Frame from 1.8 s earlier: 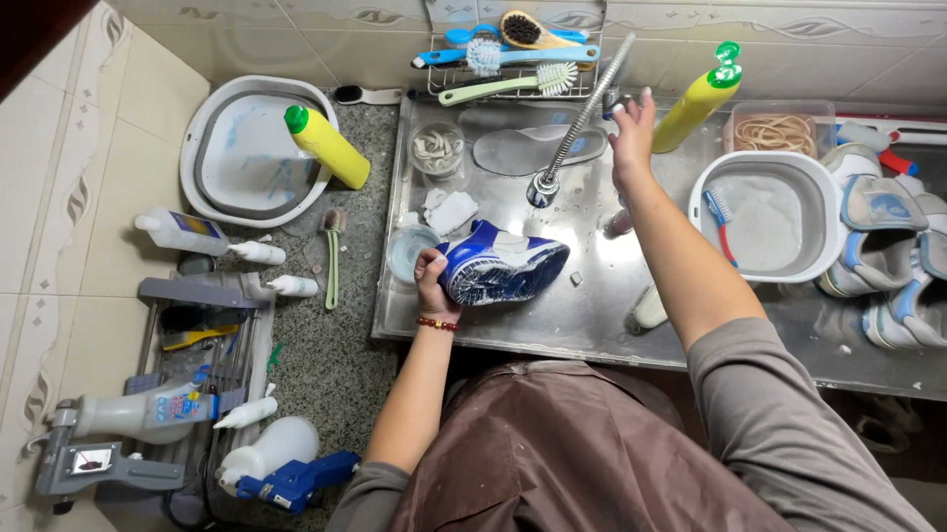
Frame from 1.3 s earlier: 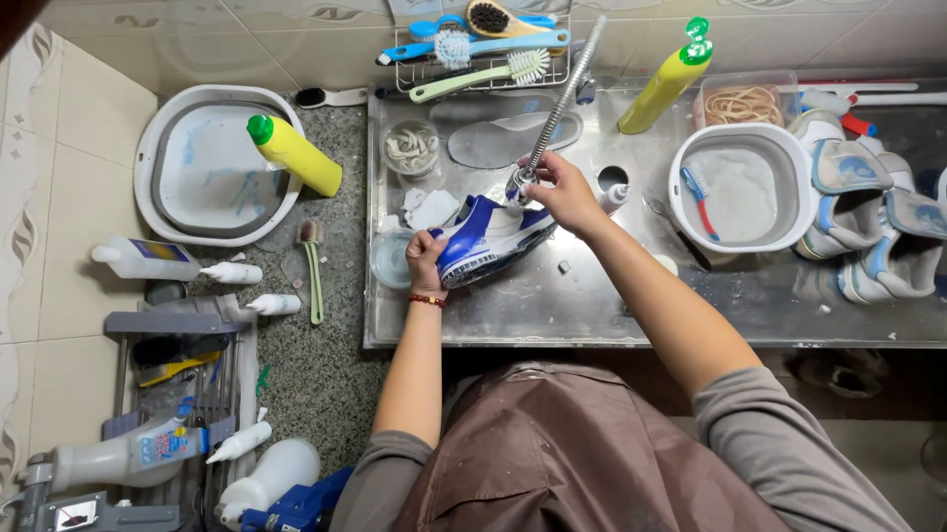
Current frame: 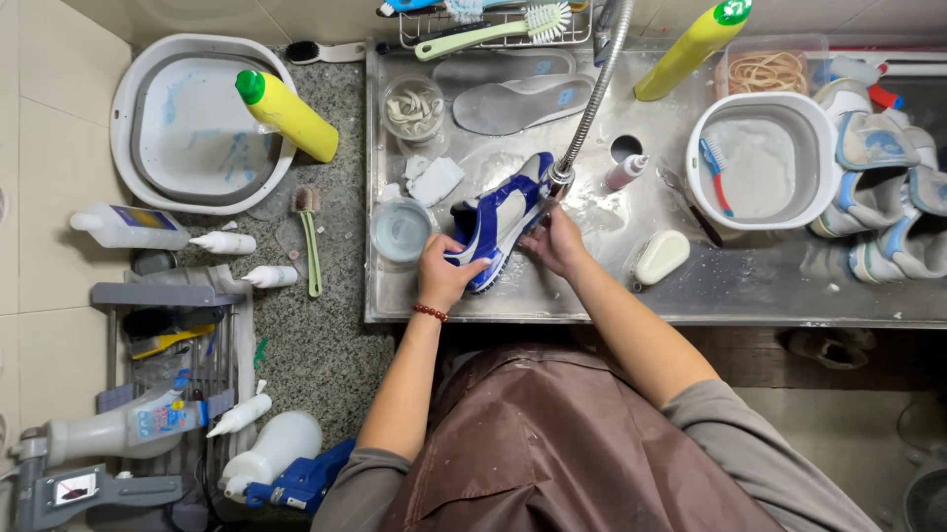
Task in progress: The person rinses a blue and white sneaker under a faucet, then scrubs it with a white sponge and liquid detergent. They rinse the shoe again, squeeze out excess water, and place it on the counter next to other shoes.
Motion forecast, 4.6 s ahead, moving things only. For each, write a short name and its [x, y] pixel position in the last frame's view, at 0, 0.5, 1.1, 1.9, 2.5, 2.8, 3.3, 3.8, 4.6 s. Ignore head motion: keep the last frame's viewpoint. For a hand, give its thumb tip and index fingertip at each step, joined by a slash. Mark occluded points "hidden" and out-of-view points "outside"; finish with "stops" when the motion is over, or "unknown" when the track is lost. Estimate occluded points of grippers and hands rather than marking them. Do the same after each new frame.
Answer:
blue and white sneaker: [503, 222] [508, 227] [516, 226] [554, 230] [560, 232] [531, 221] [514, 245] [537, 276] [549, 292]
left hand: [485, 260]/[457, 255] [474, 294]/[457, 286] [490, 263]/[483, 245] [498, 226]/[510, 226] [512, 204]/[522, 212] [474, 186]/[487, 190] [488, 212]/[492, 223] [511, 240]/[521, 248] [535, 201]/[537, 199]
right hand: [549, 198]/[530, 195] [566, 179]/[540, 184] [554, 200]/[550, 190] [629, 209]/[597, 207] [593, 249]/[607, 231] [609, 242]/[611, 229] [546, 220]/[547, 211] [540, 205]/[535, 201] [559, 203]/[544, 192]

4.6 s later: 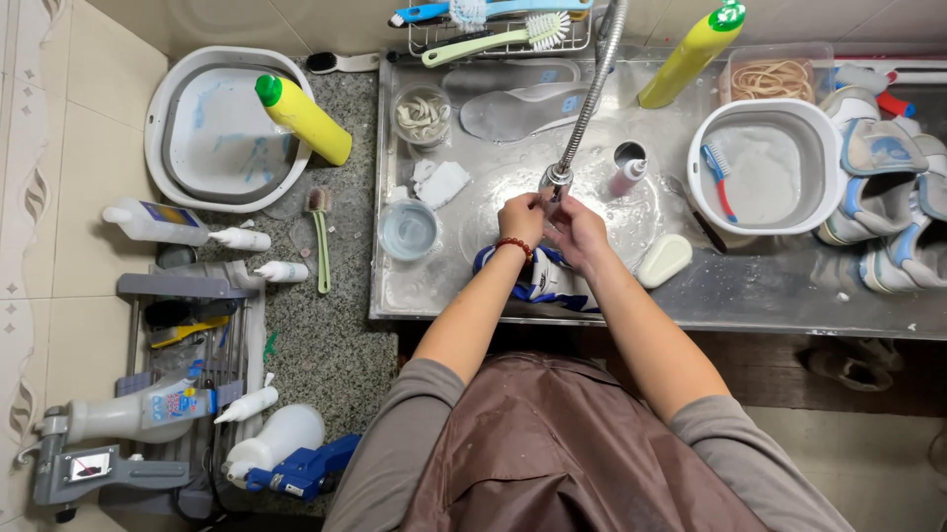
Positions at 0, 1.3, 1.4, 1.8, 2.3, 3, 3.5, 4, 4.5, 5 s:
blue and white sneaker: [545, 278] [545, 278] [545, 278] [545, 278] [545, 278] [537, 246] [530, 207] [525, 188] [538, 187] [540, 225]
left hand: [540, 200]/[542, 199] [537, 208]/[543, 219] [533, 209]/[539, 219] [487, 202]/[480, 193] [440, 183]/[440, 177] [495, 239]/[504, 235] [510, 237]/[519, 231] [529, 219]/[544, 220] [535, 230]/[546, 224] [498, 229]/[509, 211]
right hand: [563, 201]/[549, 192] [537, 195]/[536, 174] [537, 194]/[536, 171] [548, 194]/[545, 171] [559, 195]/[559, 174] [554, 191]/[559, 169] [547, 179]/[559, 169] [555, 184]/[563, 161] [549, 236]/[572, 196] [571, 252]/[576, 225]

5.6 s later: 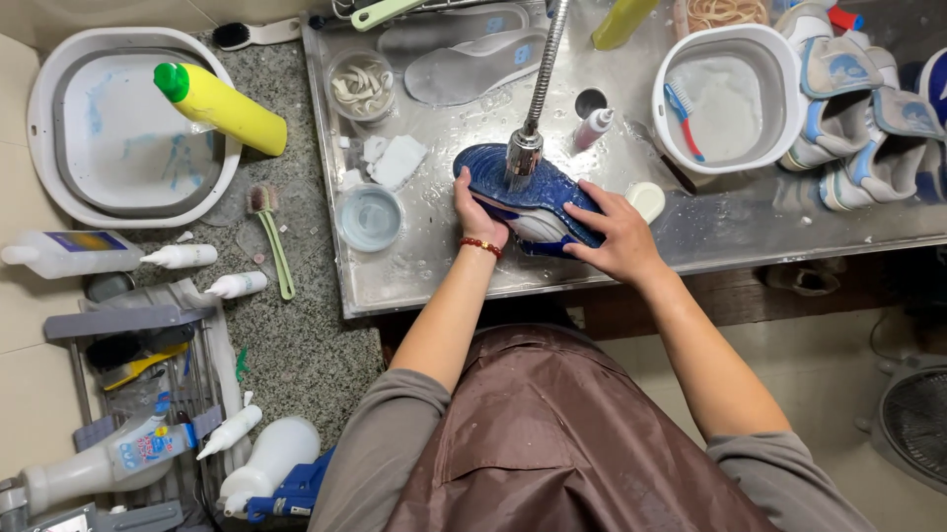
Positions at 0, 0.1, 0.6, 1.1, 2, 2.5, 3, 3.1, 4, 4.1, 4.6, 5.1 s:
blue and white sneaker: [530, 199] [534, 201] [548, 220] [537, 222] [512, 195] [519, 194] [528, 184] [524, 181] [453, 198] [447, 202] [503, 208] [591, 195]
flexible chrome faucet sprayer: [524, 152] [524, 152] [524, 152] [502, 138] [484, 99] [517, 124] [480, 105] [500, 121] [488, 132] stops
left hand: [463, 168]/[486, 159] [467, 172]/[487, 162] [473, 178]/[489, 167] [459, 184]/[473, 170] [424, 148]/[449, 134] [436, 149]/[470, 135] [448, 140]/[460, 121] [438, 141]/[454, 121] [381, 194]/[373, 166] [376, 201]/[368, 173] [391, 197]/[414, 188] [481, 167]/[489, 163]
right hand: [569, 250]/[566, 207] [572, 254]/[569, 210] [580, 246]/[590, 198] [495, 155]/[502, 124] [476, 113]/[493, 77] [517, 143]/[521, 98] [486, 117]/[496, 71] [501, 133]/[510, 87] [493, 195]/[492, 176] [503, 186]/[496, 176] [568, 180]/[549, 174] [658, 194]/[651, 174]

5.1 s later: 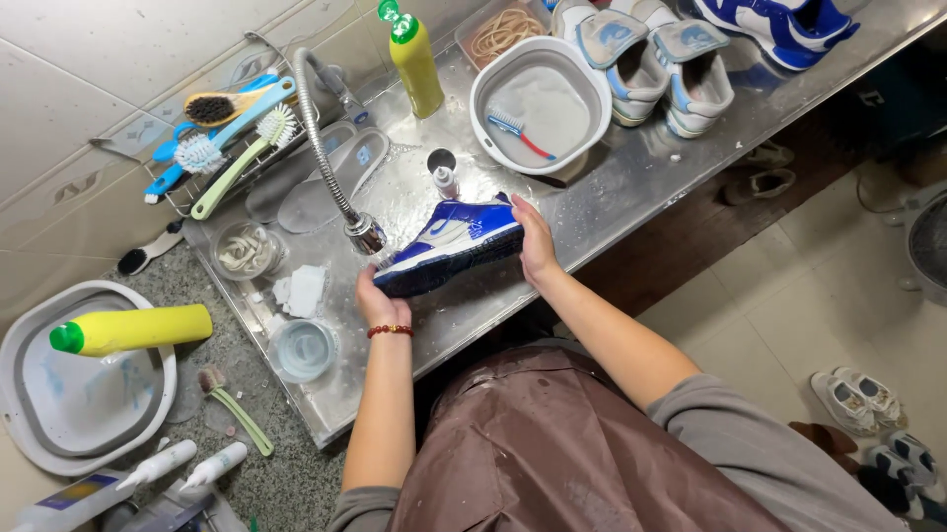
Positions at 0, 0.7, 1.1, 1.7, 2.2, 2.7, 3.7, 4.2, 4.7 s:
blue and white sneaker: [451, 245] [455, 248] [444, 254] [410, 260] [405, 250] [415, 236] [405, 229] [395, 240] [391, 261]
blue and white sneaker: [780, 25] [780, 25] [780, 25] [780, 25] [780, 25] outside outside outside [757, 6]
left hand: [368, 264]/[376, 256] [362, 255]/[383, 234] [356, 252]/[382, 234] [328, 279]/[347, 248] [337, 278]/[346, 250] [355, 265]/[354, 237] [350, 256]/[342, 229] [341, 268]/[325, 245] [336, 296]/[328, 275]
right hand: [517, 209]/[508, 195] [499, 265]/[513, 210] [488, 288]/[497, 224] [502, 266]/[498, 233] [767, 72]/[776, 75] outside outside outside outside

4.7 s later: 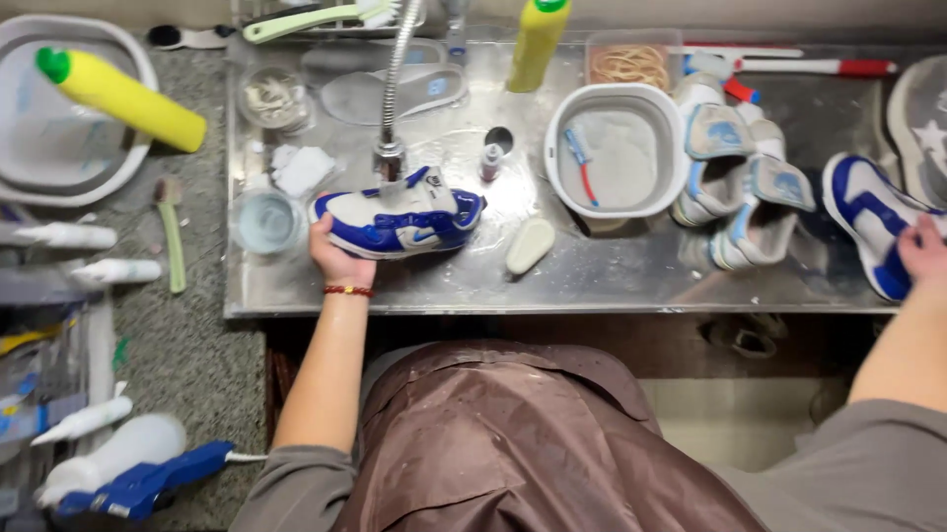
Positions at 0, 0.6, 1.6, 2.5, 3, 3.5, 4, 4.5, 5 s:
blue and white sneaker: [397, 217] [422, 204] [494, 211] [385, 196] [374, 190] [396, 199] [429, 189] [440, 178] [424, 170]
blue and white sneaker: [880, 225] [916, 209] [905, 212] stops
left hand: [326, 216]/[332, 191] [355, 205]/[361, 172] [411, 165]/[431, 163] [317, 180]/[317, 146] [341, 201]/[360, 182] [380, 219]/[397, 210] [398, 179]/[421, 173] [410, 161]/[431, 166] [447, 178]/[391, 154]
right hand: [906, 229]/[920, 214] outside [552, 222]/[559, 210] [456, 205]/[461, 205] [437, 223]/[433, 226] [431, 196]/[430, 194] [460, 195]/[455, 191] [472, 193]/[469, 197] [485, 197]/[465, 199]

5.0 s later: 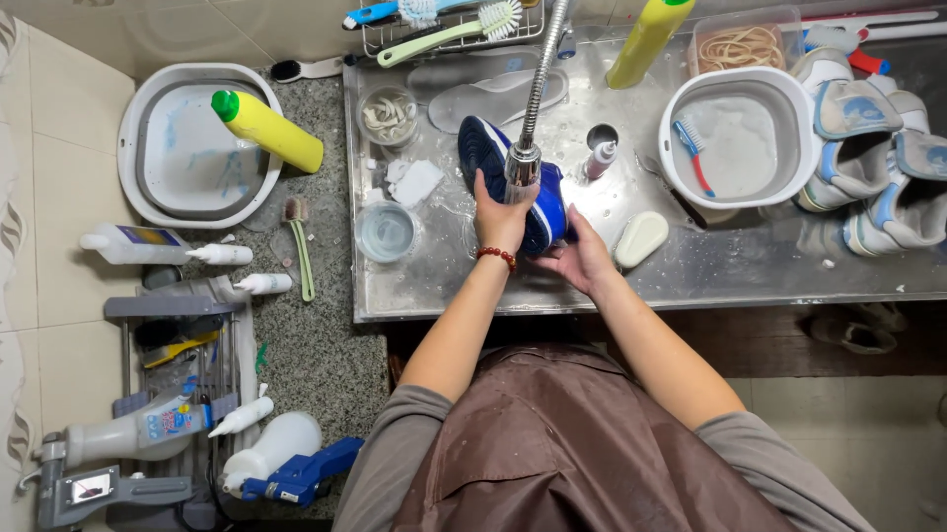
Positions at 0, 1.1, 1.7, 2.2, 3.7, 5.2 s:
blue and white sneaker: [511, 185] [443, 203] [556, 205] [614, 250] [603, 230] [449, 162]
left hand: [537, 191]/[476, 173] [434, 199]/[387, 176] [554, 252]/[527, 148] [656, 305]/[713, 213] [581, 273]/[583, 217] [405, 199]/[435, 176]
right hand: [575, 206]/[551, 210] [546, 97]/[537, 53] [573, 200]/[568, 190] [585, 249]/[586, 217] [587, 170]/[568, 176] [503, 186]/[461, 190]

